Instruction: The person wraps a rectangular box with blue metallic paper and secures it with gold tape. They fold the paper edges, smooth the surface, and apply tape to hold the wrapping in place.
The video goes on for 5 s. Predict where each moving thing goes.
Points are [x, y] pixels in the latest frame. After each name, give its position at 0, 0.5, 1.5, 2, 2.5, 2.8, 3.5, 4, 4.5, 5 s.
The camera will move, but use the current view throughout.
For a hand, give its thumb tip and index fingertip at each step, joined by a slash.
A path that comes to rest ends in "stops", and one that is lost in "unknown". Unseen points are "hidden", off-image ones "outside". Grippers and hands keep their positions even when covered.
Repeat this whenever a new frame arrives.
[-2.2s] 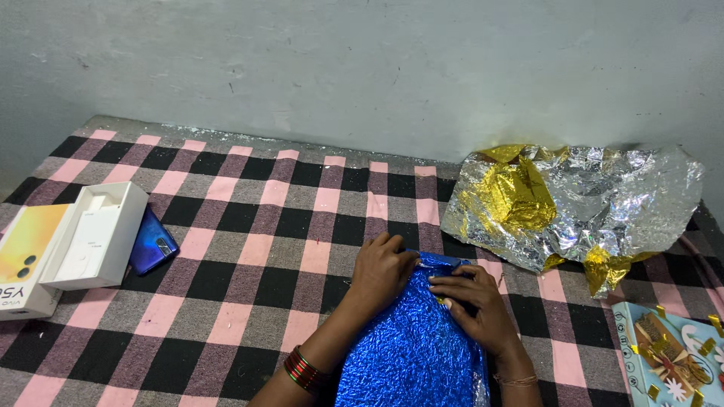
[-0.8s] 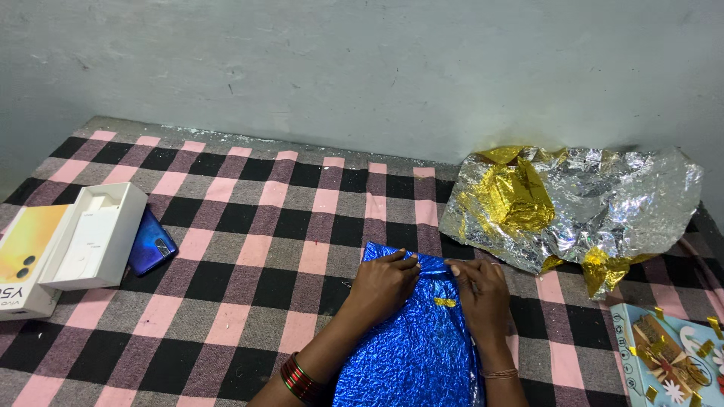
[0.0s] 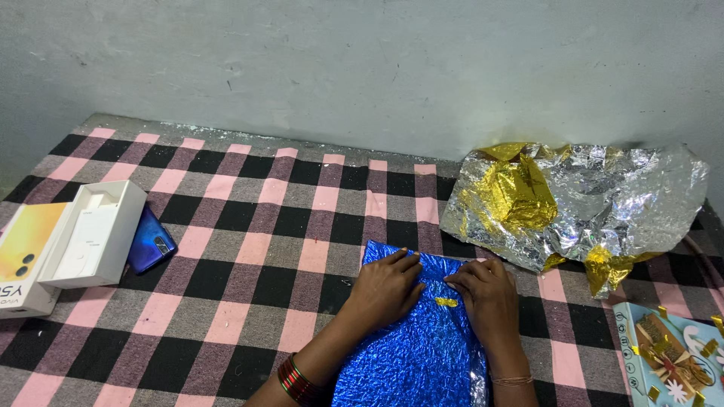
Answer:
box wrapped in blue metallic paper: [414, 339] [415, 339] [418, 343] [415, 354] [412, 358] [410, 358] [406, 358] [398, 360] [401, 363] [405, 362]
strip of gold tape: hidden hidden hidden hidden [490, 333] [482, 333] [468, 335] stops
left hand: [425, 287]/[418, 266] [440, 307]/[439, 273] [441, 314]/[444, 279] [444, 313]/[443, 275] [450, 357]/[440, 271] [451, 358]/[441, 271] [451, 358]/[439, 272] [465, 345]/[433, 273] [462, 358]/[435, 271] [457, 359]/[435, 273]
right hand: [449, 286]/[448, 280] [498, 276]/[491, 263] [495, 275]/[493, 259] [484, 369]/[503, 329] [492, 365]/[499, 360] [478, 362]/[483, 351] [462, 367]/[464, 347] [452, 382]/[455, 349] [441, 384]/[449, 356] [476, 369]/[470, 339]

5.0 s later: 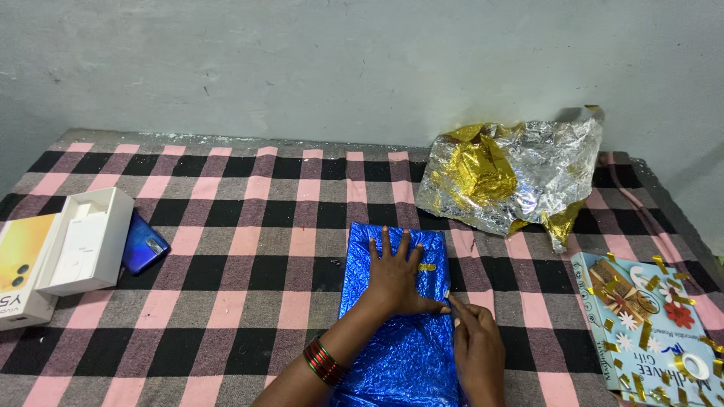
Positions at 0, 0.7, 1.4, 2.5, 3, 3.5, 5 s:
left hand: [442, 315]/[417, 244] [443, 317]/[419, 243] [440, 312]/[419, 242] [445, 316]/[420, 240] [426, 255]/[424, 221] [420, 214]/[415, 215] [417, 219]/[409, 206]
right hand: [459, 322]/[452, 298] [458, 321]/[448, 292] [457, 316]/[434, 293] [466, 288]/[462, 263] [459, 262]/[455, 243] [447, 253]/[453, 232] [428, 243]/[437, 223]

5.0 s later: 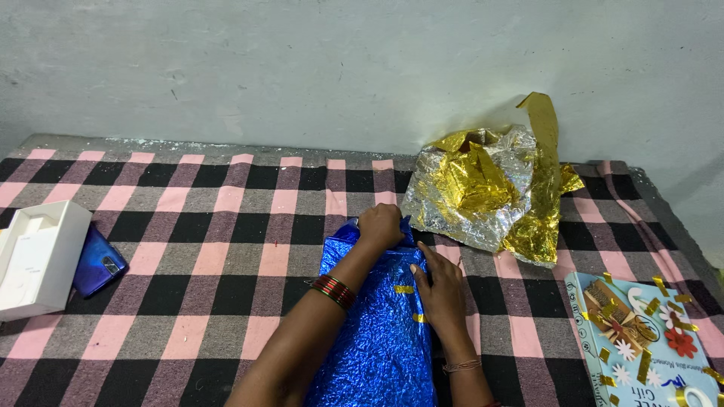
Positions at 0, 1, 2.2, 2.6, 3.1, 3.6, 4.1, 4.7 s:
left hand: [401, 236]/[393, 221] [406, 225]/[388, 219] [424, 227]/[400, 237] [423, 238]/[412, 220] [421, 238]/[408, 219] [415, 244]/[404, 221] [414, 248]/[403, 219] [411, 233]/[396, 217]
right hand: [410, 266]/[420, 244] [411, 266]/[430, 247] [412, 263]/[429, 245] [425, 259]/[429, 242] [416, 265]/[422, 242] stops

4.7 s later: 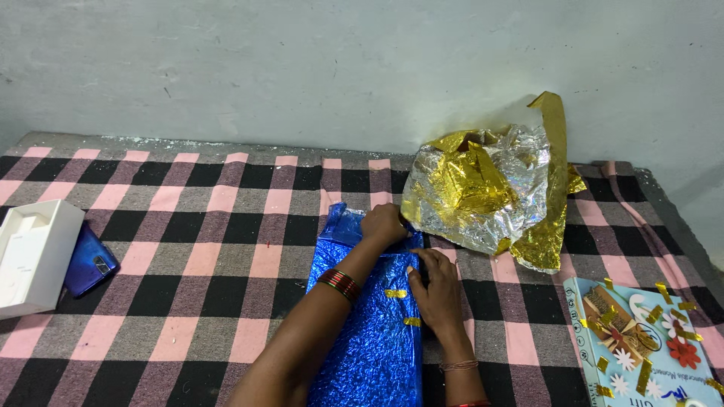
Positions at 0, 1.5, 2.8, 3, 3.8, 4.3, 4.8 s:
left hand: [410, 236]/[396, 219] [422, 236]/[422, 227] [395, 241]/[389, 241] [394, 241]/[386, 240] [397, 231]/[371, 214] [401, 242]/[396, 216] [404, 241]/[402, 219]

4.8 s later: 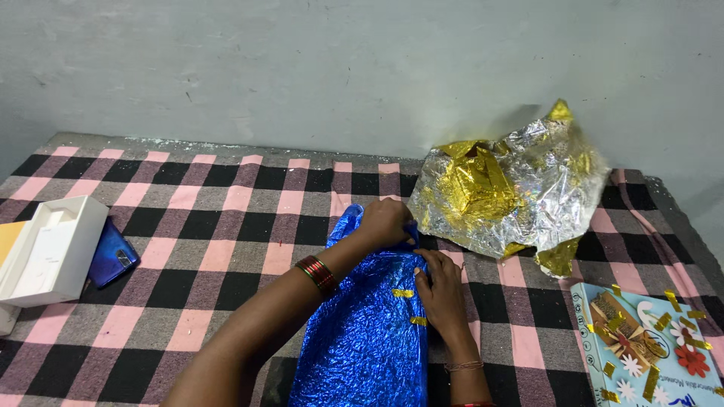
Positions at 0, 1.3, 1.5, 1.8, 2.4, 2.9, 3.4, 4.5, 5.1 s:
left hand: [411, 244]/[409, 223] [415, 250]/[415, 247] [418, 246]/[411, 244] [418, 261]/[418, 259] [413, 285]/[417, 274] [411, 302]/[416, 274] [412, 304]/[418, 275] [418, 284]/[417, 281] [409, 317]/[417, 283]
right hand: [416, 271]/[419, 251] [417, 272]/[430, 254] [416, 273]/[425, 256] [417, 273]/[427, 256] [418, 278]/[436, 254] [439, 271]/[438, 255] [429, 279]/[434, 252] [418, 284]/[434, 250] [436, 277]/[437, 252]

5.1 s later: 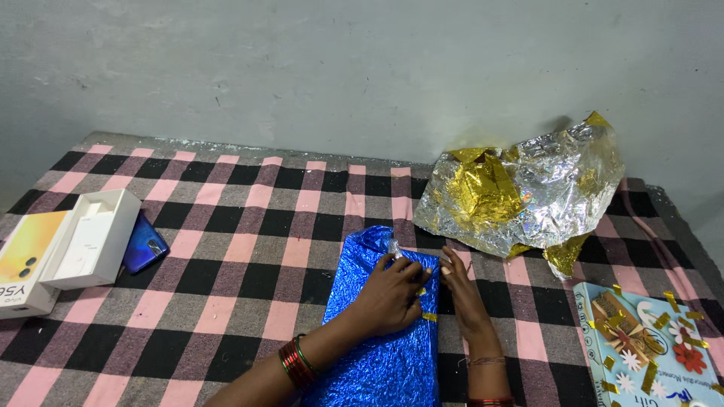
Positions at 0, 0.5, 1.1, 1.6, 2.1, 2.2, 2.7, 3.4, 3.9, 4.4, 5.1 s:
left hand: [418, 303]/[426, 272] [420, 297]/[428, 273] [427, 270]/[422, 269] [427, 273]/[425, 271] [432, 296]/[428, 279] [433, 296]/[426, 276] [437, 303]/[427, 287] [426, 292]/[424, 281] stops
right hand: [443, 268]/[444, 246] [433, 277]/[441, 247] [434, 277]/[440, 248] [428, 277]/[441, 247] [430, 271]/[443, 246] [431, 270]/[443, 247] [435, 262]/[440, 244] [430, 264]/[441, 243] [429, 266]/[443, 244] [540, 278]/[543, 262] [660, 380]/[659, 373]

